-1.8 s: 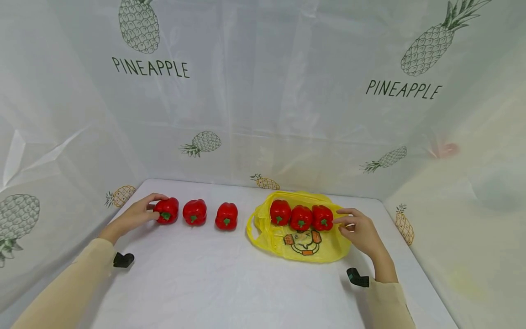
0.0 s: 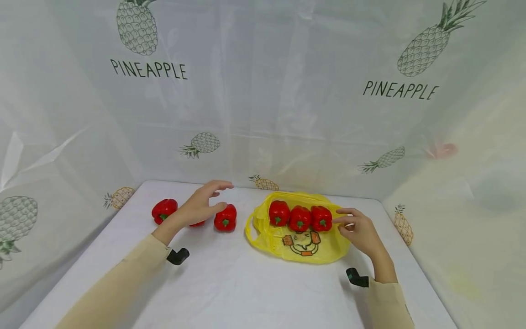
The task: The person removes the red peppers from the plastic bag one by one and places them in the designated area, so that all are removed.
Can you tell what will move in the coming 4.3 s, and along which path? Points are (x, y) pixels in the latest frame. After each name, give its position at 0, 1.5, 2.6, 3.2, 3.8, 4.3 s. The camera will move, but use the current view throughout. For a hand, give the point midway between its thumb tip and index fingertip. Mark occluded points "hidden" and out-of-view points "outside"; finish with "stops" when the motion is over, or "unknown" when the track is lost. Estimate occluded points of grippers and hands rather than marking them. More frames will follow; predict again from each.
red bell pepper: (279, 214) (279, 214) (278, 215) (278, 218) (279, 216) (244, 229)
left hand: (229, 197) (279, 211) (283, 214) (284, 218) (286, 216) (249, 231)

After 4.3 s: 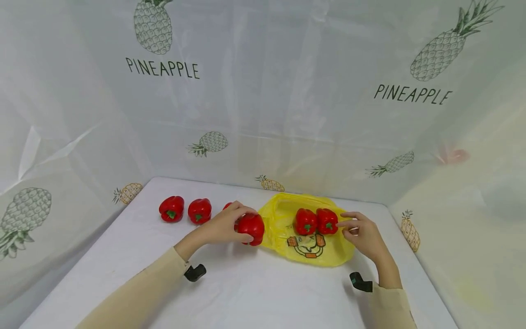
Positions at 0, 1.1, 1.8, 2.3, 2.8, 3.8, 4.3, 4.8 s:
red bell pepper: (251, 228) (226, 242) stops
left hand: (255, 230) (230, 244) (228, 245) (228, 245) (228, 244) (241, 227) (261, 229) (280, 230)

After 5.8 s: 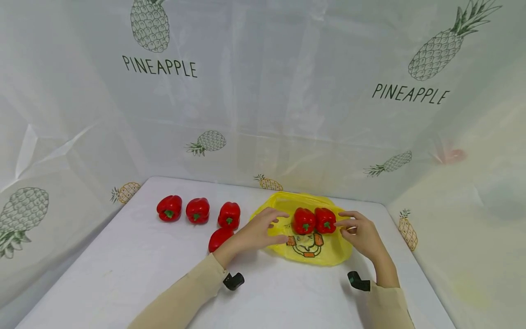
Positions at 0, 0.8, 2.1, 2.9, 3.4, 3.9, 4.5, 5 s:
red bell pepper: (303, 221) (303, 221) (303, 221) (304, 220) (304, 220) (305, 222) (303, 222) (289, 222)
left hand: (291, 230) (299, 221) (305, 216) (309, 219) (309, 220) (311, 221) (308, 223) (293, 224)

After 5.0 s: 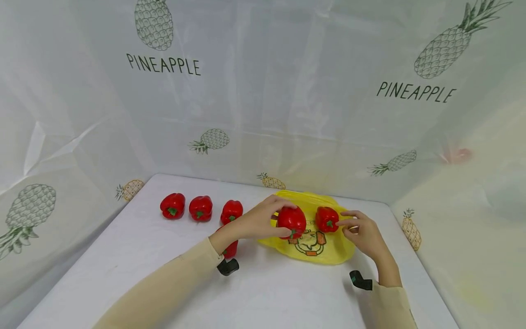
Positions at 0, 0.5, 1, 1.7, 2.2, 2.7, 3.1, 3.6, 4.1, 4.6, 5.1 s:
red bell pepper: (292, 221) (265, 220) (235, 217) (200, 224) (196, 232) (193, 234) stops
left hand: (296, 223) (268, 221) (236, 220) (199, 225) (194, 232) (191, 234) (191, 234) (190, 233) (191, 224) (211, 219) (243, 221)

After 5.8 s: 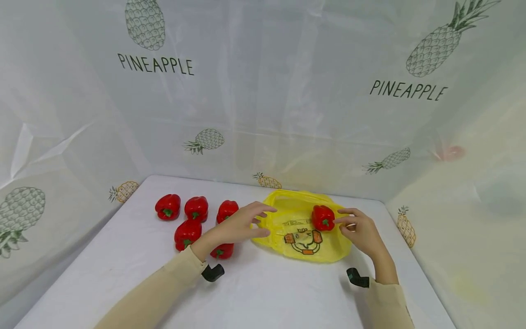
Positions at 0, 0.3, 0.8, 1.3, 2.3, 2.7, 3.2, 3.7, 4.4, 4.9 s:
red bell pepper: (323, 218) (323, 218) (323, 218) (323, 218) (323, 219) (323, 220) (321, 222) (312, 221) (279, 215) (230, 207)
left hand: (275, 225) (286, 228) (300, 227) (310, 220) (325, 214) (326, 218) (325, 221) (318, 221) (281, 216) (230, 206)

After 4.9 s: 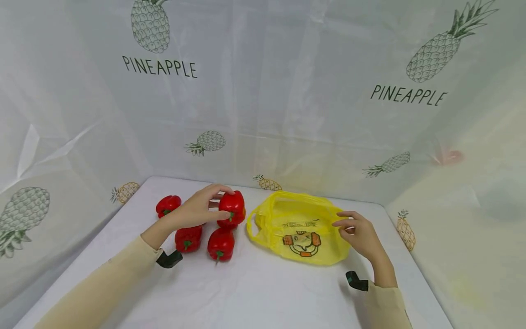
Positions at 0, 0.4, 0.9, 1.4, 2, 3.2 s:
red bell pepper: (231, 208) (197, 212) (169, 216) (152, 224) (155, 230) (157, 233)
left hand: (232, 207) (196, 210) (164, 213) (148, 221) (150, 228) (152, 229)

